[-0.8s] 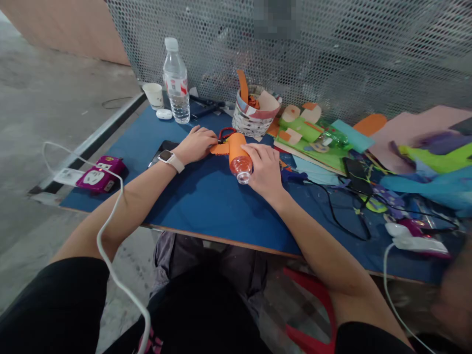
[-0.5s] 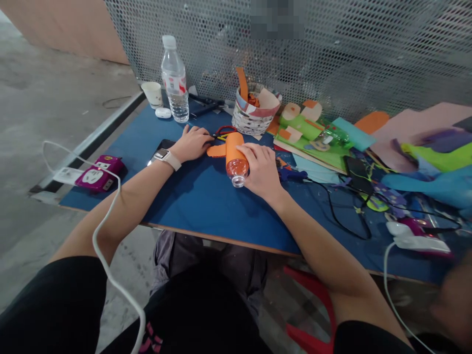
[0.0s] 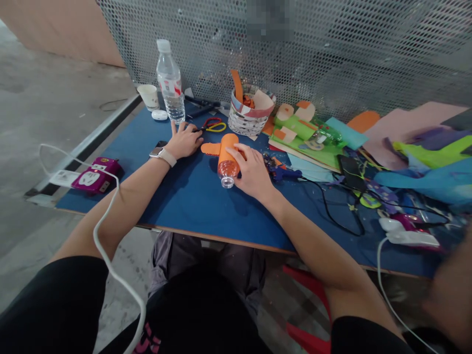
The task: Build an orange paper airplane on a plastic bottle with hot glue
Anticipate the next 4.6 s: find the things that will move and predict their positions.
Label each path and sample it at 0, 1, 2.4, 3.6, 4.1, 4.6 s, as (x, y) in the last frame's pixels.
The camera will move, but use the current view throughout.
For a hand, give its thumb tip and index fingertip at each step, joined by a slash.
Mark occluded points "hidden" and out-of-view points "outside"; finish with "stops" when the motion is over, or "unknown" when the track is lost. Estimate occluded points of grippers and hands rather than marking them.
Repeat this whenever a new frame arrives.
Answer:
long orange paper strip: (237, 86) (237, 86) (237, 86) (237, 86) (248, 103) (259, 97)
left hand: (200, 140)/(203, 135) (191, 135)/(202, 133) (226, 263)/(230, 261) (221, 125)/(228, 130) (216, 133)/(225, 137) (216, 133)/(224, 137)
right hand: (230, 172)/(224, 150) (238, 165)/(233, 149) (237, 169)/(242, 155) (233, 113)/(240, 124) (236, 109)/(246, 99) unknown

